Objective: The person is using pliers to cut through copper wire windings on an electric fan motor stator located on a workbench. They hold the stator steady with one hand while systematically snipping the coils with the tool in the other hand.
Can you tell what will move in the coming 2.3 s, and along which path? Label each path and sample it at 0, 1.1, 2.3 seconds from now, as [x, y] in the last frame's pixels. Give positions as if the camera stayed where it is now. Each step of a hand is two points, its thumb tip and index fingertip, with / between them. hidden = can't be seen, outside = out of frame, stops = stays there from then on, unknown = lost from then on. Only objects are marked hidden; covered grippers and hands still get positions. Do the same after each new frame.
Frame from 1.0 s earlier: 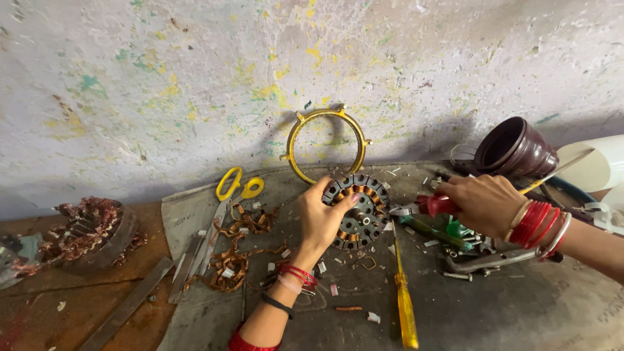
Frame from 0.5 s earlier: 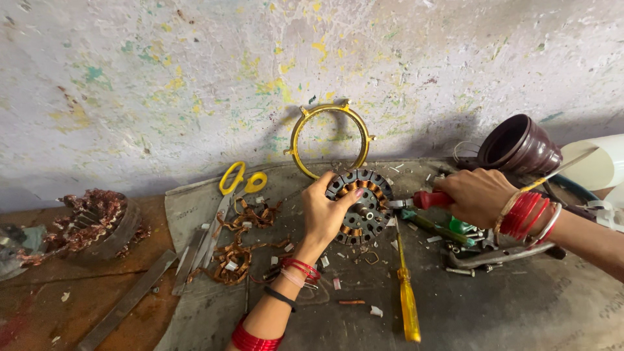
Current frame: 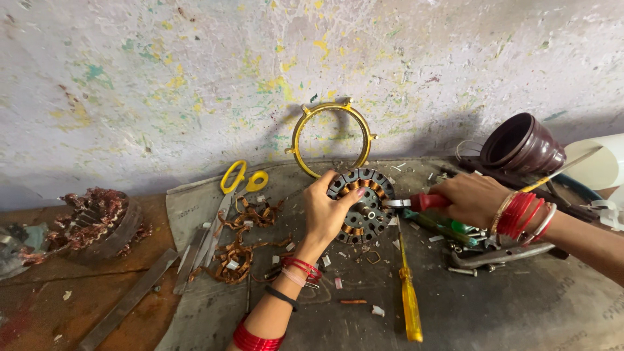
right hand: [446, 208]/[433, 202] [442, 215]/[429, 209] [439, 215]/[446, 220]

